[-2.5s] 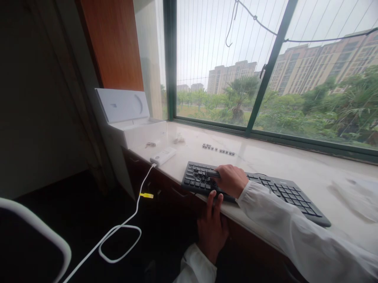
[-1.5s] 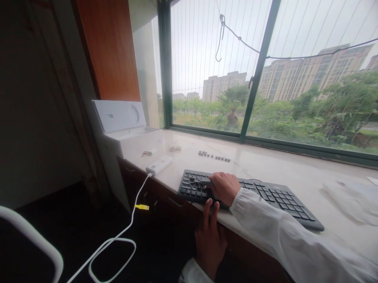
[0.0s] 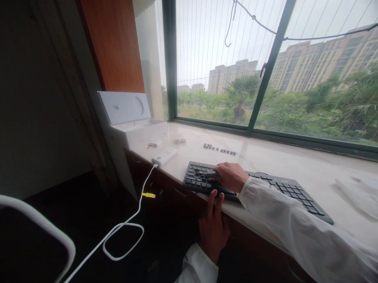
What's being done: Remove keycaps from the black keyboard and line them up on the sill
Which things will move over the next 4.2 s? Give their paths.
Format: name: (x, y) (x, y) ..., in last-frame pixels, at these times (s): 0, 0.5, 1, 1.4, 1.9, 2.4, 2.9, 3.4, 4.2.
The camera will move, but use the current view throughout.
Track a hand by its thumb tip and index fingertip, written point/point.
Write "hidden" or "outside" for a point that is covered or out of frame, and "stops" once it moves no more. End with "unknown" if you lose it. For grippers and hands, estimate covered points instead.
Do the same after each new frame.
right hand: (212, 177)/(218, 176) (219, 177)/(216, 177) (219, 178)/(216, 176) (219, 177)/(216, 176) (215, 178)/(216, 177) (212, 178)/(216, 177) (220, 176)/(217, 178) (215, 178)/(216, 176) (214, 175)/(214, 174)

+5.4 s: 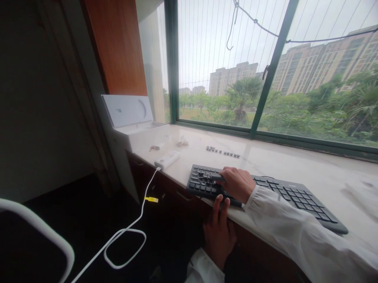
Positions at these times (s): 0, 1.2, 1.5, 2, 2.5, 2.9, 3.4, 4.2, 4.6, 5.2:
black keyboard brush with wire keycap puller: (219, 178) (216, 179) (218, 177) (216, 180) (216, 180) (217, 180) (215, 177) (227, 169) (221, 165) (221, 169)
right hand: (218, 180)/(224, 181) (218, 180)/(223, 181) (215, 181)/(224, 181) (220, 181)/(223, 182) (224, 182)/(222, 182) (223, 181)/(221, 181) (216, 181)/(216, 183) (212, 175)/(216, 177) (212, 176)/(220, 180) (211, 179)/(219, 181)

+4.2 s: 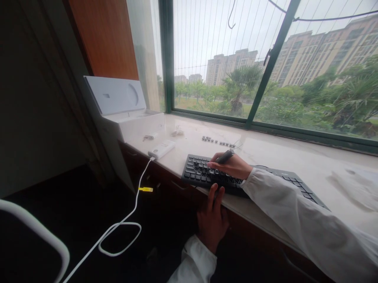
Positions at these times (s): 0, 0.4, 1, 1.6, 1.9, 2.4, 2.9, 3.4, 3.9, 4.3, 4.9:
black keyboard brush with wire keycap puller: (223, 159) (217, 154) (217, 159) (217, 160) (216, 161) (215, 162) (214, 167) (216, 165) (217, 163) (217, 167) (218, 163)

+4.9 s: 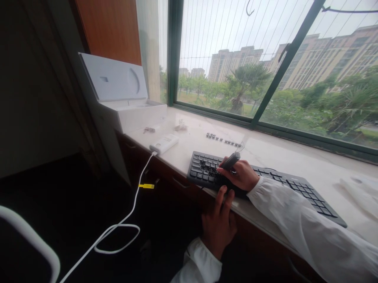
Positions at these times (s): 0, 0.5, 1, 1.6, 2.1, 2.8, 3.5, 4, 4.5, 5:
black keyboard brush with wire keycap puller: (229, 163) (226, 161) (226, 166) (226, 165) (232, 159) (239, 150) (224, 171) (218, 178) stops
right hand: (218, 170)/(220, 170) (217, 169)/(219, 170) (216, 171)/(219, 171) (216, 171)/(219, 171) (221, 163)/(225, 166) (236, 155)/(231, 159) (230, 171)/(224, 171) (230, 173)/(221, 169) (224, 169)/(222, 170) (224, 169)/(223, 171)

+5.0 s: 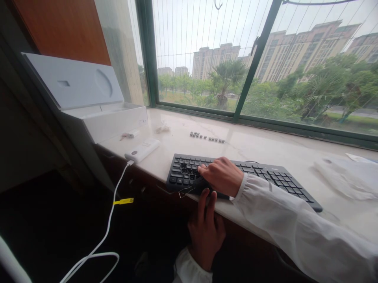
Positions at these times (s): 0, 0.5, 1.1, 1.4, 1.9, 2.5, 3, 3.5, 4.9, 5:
black keyboard brush with wire keycap puller: (200, 185) (200, 186) (200, 185) (202, 180) (201, 185) (207, 165) (209, 167) (205, 167) (209, 157) (208, 158)
right hand: (205, 171)/(205, 173) (204, 171)/(206, 174) (207, 173)/(203, 173) (211, 173)/(204, 174) (203, 171)/(204, 175) (215, 166)/(204, 162) (202, 172)/(213, 174) (206, 170)/(209, 174) (197, 169)/(207, 170) (197, 169)/(208, 171)

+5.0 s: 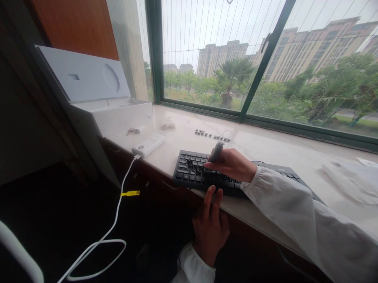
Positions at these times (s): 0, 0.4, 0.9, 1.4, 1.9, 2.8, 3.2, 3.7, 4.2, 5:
black keyboard brush with wire keycap puller: (216, 155) (214, 158) (211, 158) (212, 159) (214, 162) stops

